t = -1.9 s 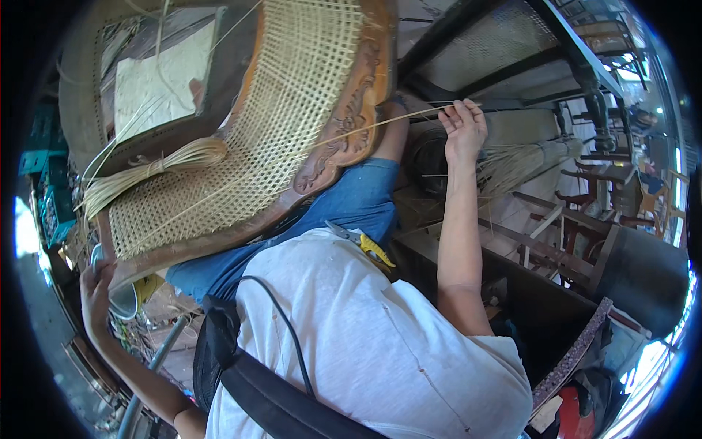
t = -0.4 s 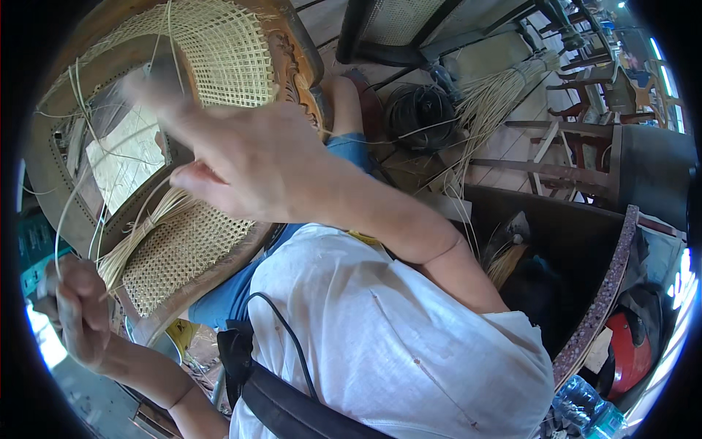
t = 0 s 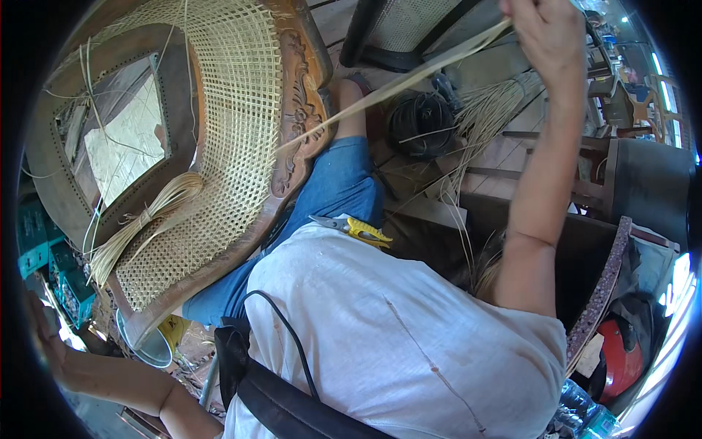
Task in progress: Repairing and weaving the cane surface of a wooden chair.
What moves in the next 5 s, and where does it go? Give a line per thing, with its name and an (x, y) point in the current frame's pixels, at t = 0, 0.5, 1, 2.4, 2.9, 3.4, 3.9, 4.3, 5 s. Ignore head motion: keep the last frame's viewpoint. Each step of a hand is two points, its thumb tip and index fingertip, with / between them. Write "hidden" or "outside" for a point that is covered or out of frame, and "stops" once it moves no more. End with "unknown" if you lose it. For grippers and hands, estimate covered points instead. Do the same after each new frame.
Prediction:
long thin cane strand: (367, 102) (314, 86) (326, 119) (212, 308) (212, 308) (212, 308) (212, 308) hidden hidden
long thin cane strand: hidden hidden hidden hidden (184, 191) (336, 106) (380, 104) (420, 74) (440, 60)
small silver metal tool: hidden hidden hidden (89, 289) (163, 208) (203, 178) (294, 129) (372, 70) (216, 147)
right hand: outside (497, 43)/(498, 41) (455, 71)/(459, 64) (191, 188)/(191, 180) (188, 186)/(187, 188) (610, 73)/(606, 70) (635, 102)/(631, 100) (504, 72)/(480, 68) (537, 55)/(542, 57)

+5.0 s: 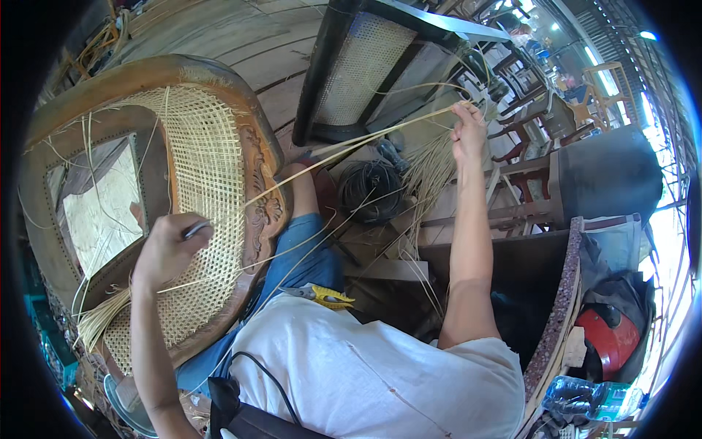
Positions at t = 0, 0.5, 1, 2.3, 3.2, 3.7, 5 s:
long thin cane strand: (367, 137) (455, 129) (364, 153) (257, 184) (308, 128) (276, 169) (229, 183)
small silver metal tool: (195, 229) (117, 262) (275, 166) (172, 243) (97, 289) (213, 221) hidden
left hand: (205, 234)/(205, 234) (132, 258)/(135, 262) (290, 161)/(302, 162) (197, 251)/(198, 246) (103, 283)/(101, 279) (229, 227)/(236, 227) (117, 274)/(122, 273)
right hand: (458, 105)/(463, 106) (513, 121)/(514, 121) (399, 132)/(397, 125) (303, 138)/(296, 135) (420, 100)/(413, 100) (331, 128)/(333, 124) (203, 232)/(161, 155)

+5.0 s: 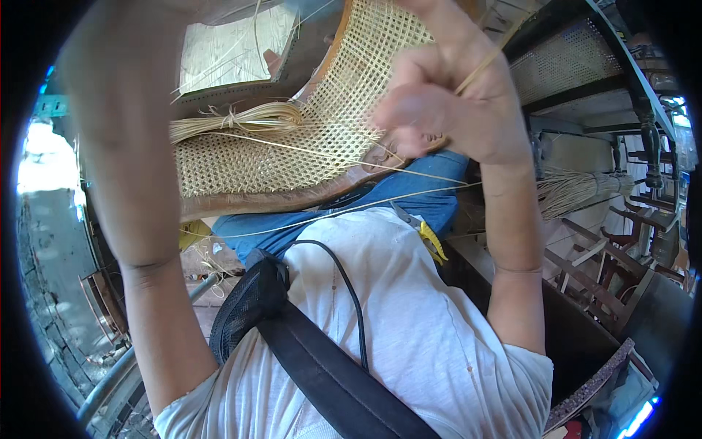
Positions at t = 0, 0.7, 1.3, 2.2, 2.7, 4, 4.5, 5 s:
long thin cane strand: (477, 71) (330, 213) (276, 233) (276, 233) (276, 233) hidden hidden hidden
long thin cane strand: hidden hidden hidden (340, 101) (507, 172) (525, 127) (530, 97) (519, 76)
small silver metal tool: hidden hidden hidden hidden (341, 131) (468, 74) (430, 74) (250, 73)
left hand: (247, 79)/(251, 83) (128, 230)/(136, 228) (139, 166)/(140, 164) (245, 123)/(247, 113) (351, 140)/(354, 131) (489, 81)/(486, 78) (453, 92)/(451, 90) (268, 79)/(267, 80)
right hand: (447, 92)/outside (601, 178)/(601, 171) (330, 137)/(329, 124) (421, 100)/(414, 100) unknown

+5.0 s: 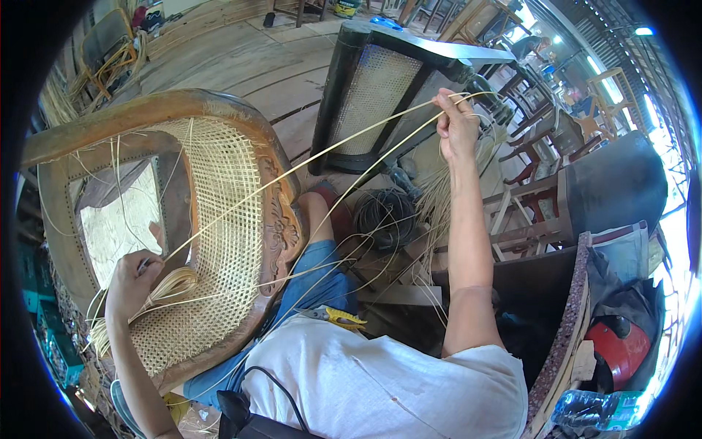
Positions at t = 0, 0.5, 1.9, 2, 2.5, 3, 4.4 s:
long thin cane strand: (318, 155) (433, 123) (191, 383) (210, 389) (245, 359) stops
long thin cane strand: hidden hidden hidden hidden hidden (186, 290) (359, 137)
small silver metal tool: (144, 266) (115, 283) hidden hidden (100, 405) hidden (316, 26)
left hand: (157, 266)/(157, 266) (129, 279)/(131, 279) unknown
right hand: (442, 96)/(443, 90) (568, 97)/(567, 97) (352, 276)/(366, 281) (379, 264)/(396, 266) (308, 252)/(311, 250) (191, 288)/(191, 285) (499, 115)/(498, 111)

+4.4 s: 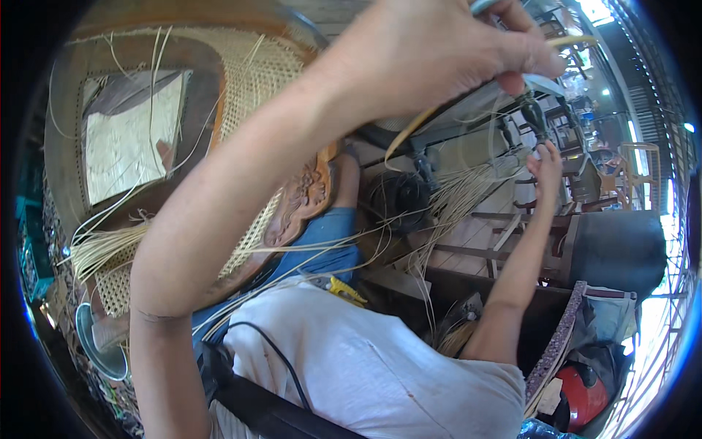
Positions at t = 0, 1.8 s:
long thin cane strand: (422, 119) (415, 46)
right hand: (546, 146)/(545, 142) (469, 47)/(463, 47)

